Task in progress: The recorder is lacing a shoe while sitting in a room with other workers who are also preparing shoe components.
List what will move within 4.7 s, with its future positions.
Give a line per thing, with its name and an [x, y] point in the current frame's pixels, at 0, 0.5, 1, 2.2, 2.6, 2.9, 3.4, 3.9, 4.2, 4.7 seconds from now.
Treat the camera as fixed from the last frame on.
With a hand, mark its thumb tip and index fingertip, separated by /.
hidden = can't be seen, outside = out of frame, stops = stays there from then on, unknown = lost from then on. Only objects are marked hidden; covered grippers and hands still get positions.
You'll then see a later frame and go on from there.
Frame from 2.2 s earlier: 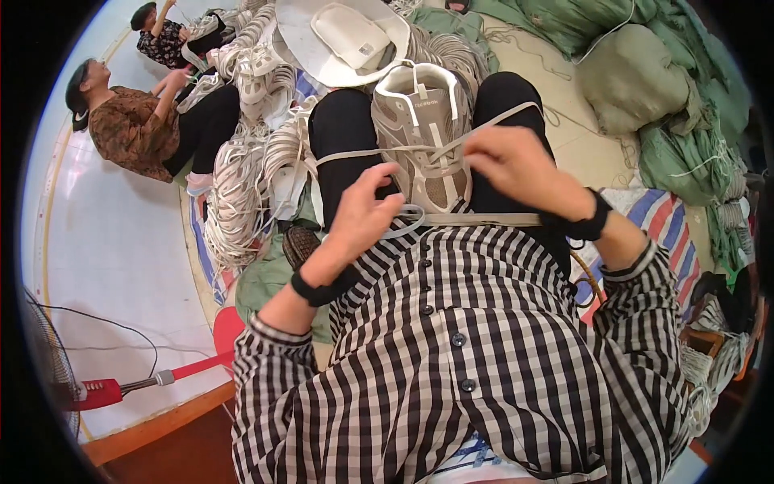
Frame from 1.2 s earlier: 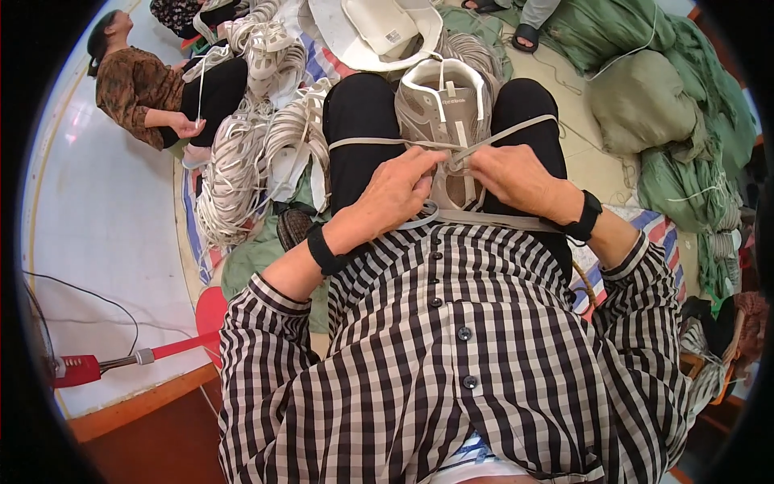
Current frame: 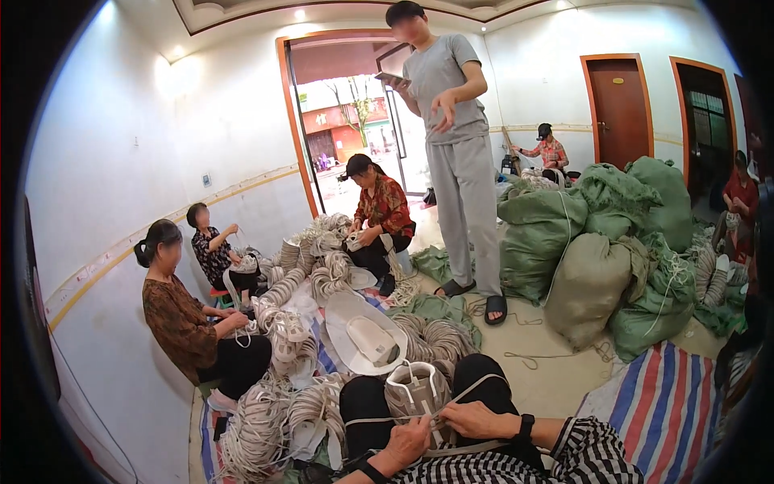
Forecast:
left hand: [430, 429]/[427, 425] [426, 434]/[423, 425] [422, 432]/[421, 427] [428, 446]/[436, 438] [427, 431]/[423, 426] [426, 430]/[412, 428] [423, 432]/[414, 432] [422, 437]/[412, 433] [422, 437]/[412, 433] [418, 429]/[416, 434]
right hand: [448, 423]/[445, 417] [449, 427]/[445, 421] [451, 428]/[449, 422] [444, 424]/[438, 416] [445, 430]/[442, 423] [443, 430]/[441, 425] [441, 435]/[441, 431] [438, 437]/[437, 433] [438, 435]/[436, 431] [437, 445]/[442, 441]

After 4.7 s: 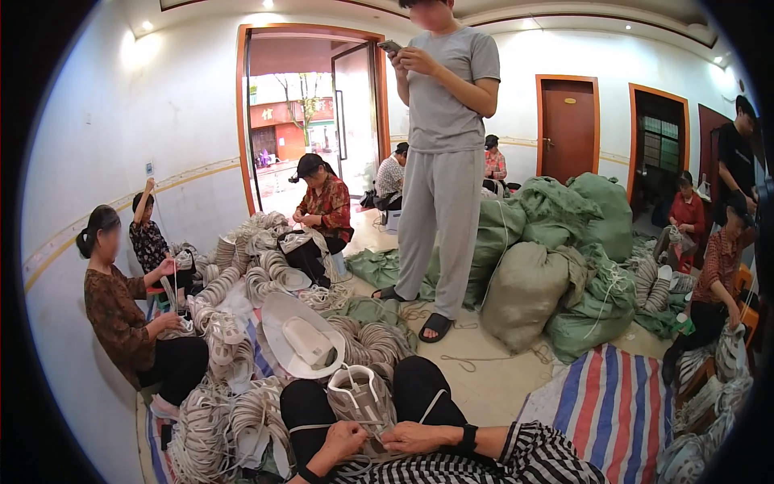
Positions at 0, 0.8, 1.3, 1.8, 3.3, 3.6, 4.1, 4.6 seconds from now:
beige flat shoelace: [375, 433] [382, 415] [378, 416] [377, 424] stops
left hand: [364, 433]/[363, 438] [364, 424]/[362, 419] [360, 418]/[367, 408] [383, 453]/[389, 446] [386, 452]/[389, 438] stops
right hand: [386, 448]/[391, 444] [404, 394]/[413, 399] [405, 403]/[404, 399] [395, 426]/[392, 422] [388, 435]/[383, 428] stops

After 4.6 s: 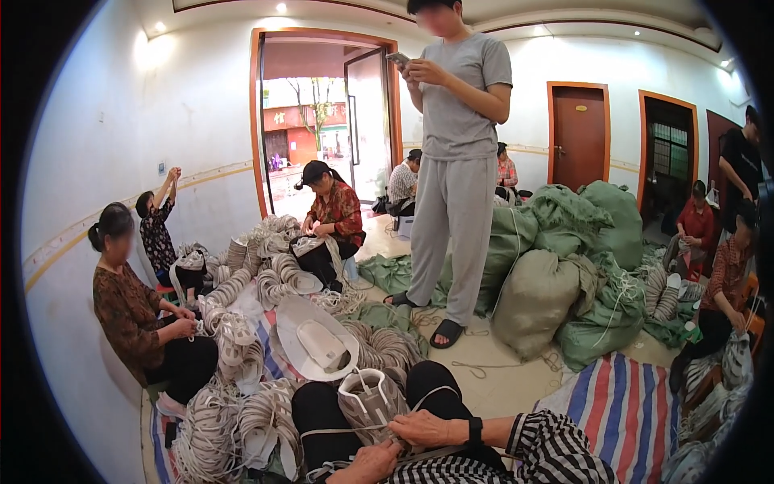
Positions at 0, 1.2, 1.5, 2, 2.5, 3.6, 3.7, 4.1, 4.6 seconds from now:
left hand: [395, 454]/[403, 435] [356, 436]/[354, 436] [345, 439]/[346, 444] [293, 438]/[293, 441] [284, 432]/[284, 428] [259, 441]/[257, 439] [239, 441]/[236, 441] [142, 436]/[139, 434] unknown
right hand: [404, 434]/[398, 426] [390, 411]/[385, 406] [389, 412]/[391, 408] [409, 406]/[404, 400] [433, 436]/[429, 431] [502, 360]/[498, 356] [521, 349]/[517, 345] [618, 305]/[616, 302] unknown

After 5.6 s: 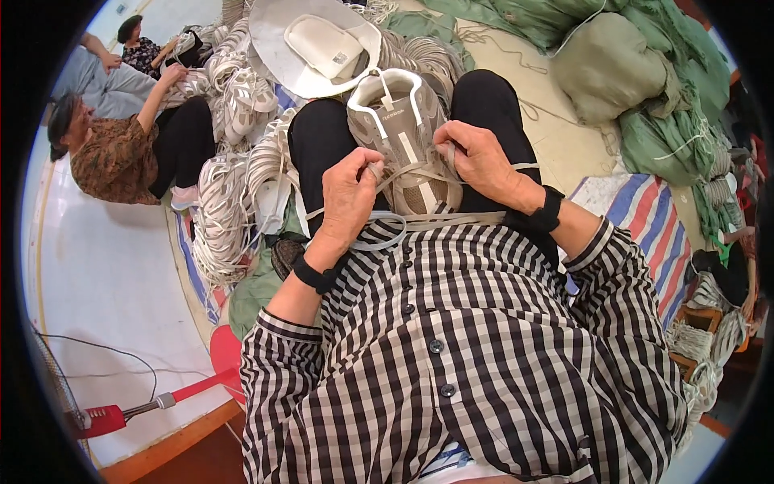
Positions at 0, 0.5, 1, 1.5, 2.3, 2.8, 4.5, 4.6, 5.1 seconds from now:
beige flat shoelace: [416, 171] [412, 171] [411, 170] [413, 170] [415, 174] [416, 179] [422, 169] [396, 171] [406, 155]
left hand: [378, 165]/[379, 161] [380, 168]/[382, 165] [382, 172]/[385, 164] [383, 175]/[394, 152] [372, 157]/[386, 141] [383, 180]/[387, 164] [453, 212]/[449, 212] [509, 266]/[507, 266] [567, 191]/[556, 194]
right hand: [450, 144]/[444, 140] [449, 152]/[442, 146] [451, 147]/[434, 139] [437, 148]/[431, 145] [445, 129]/[427, 119] [420, 156]/[414, 149] [380, 122]/[382, 128] [304, 153]/[316, 168] [398, 112]/[397, 111]

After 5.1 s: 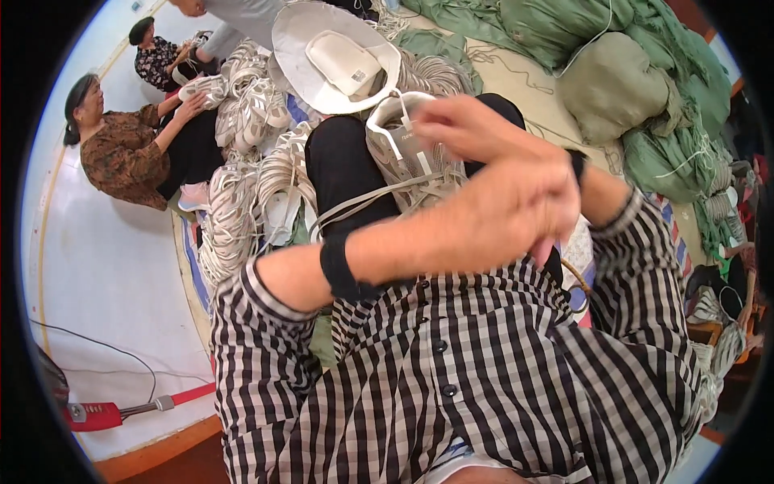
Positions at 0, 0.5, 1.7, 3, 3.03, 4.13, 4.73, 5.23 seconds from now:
left hand: [568, 224]/[559, 226] [383, 182]/[379, 177] [369, 181]/[369, 178] [292, 212]/[291, 204] [321, 216]/[320, 207] [395, 199]/[400, 193] [401, 205]/[406, 188] [410, 200]/[417, 180]
right hand: [415, 140]/[413, 138] [489, 221]/[479, 206] [574, 160]/[573, 187] [462, 173]/[455, 166] [460, 172]/[453, 165] [468, 166]/[471, 164] [600, 110]/[603, 106] [648, 76]/[650, 70]

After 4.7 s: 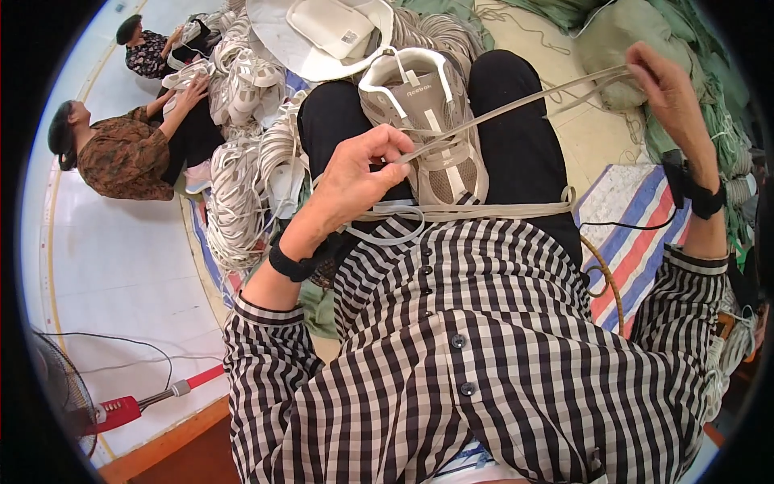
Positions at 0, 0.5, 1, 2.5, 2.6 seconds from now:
left hand: [405, 170]/[410, 151] [415, 164]/[423, 141] [408, 156]/[419, 134] [406, 147]/[415, 133] [407, 147]/[415, 133]
right hand: [634, 66]/[637, 62] [677, 41]/[679, 36] [653, 24]/[645, 13] [485, 159]/[480, 137] [483, 160]/[475, 139]

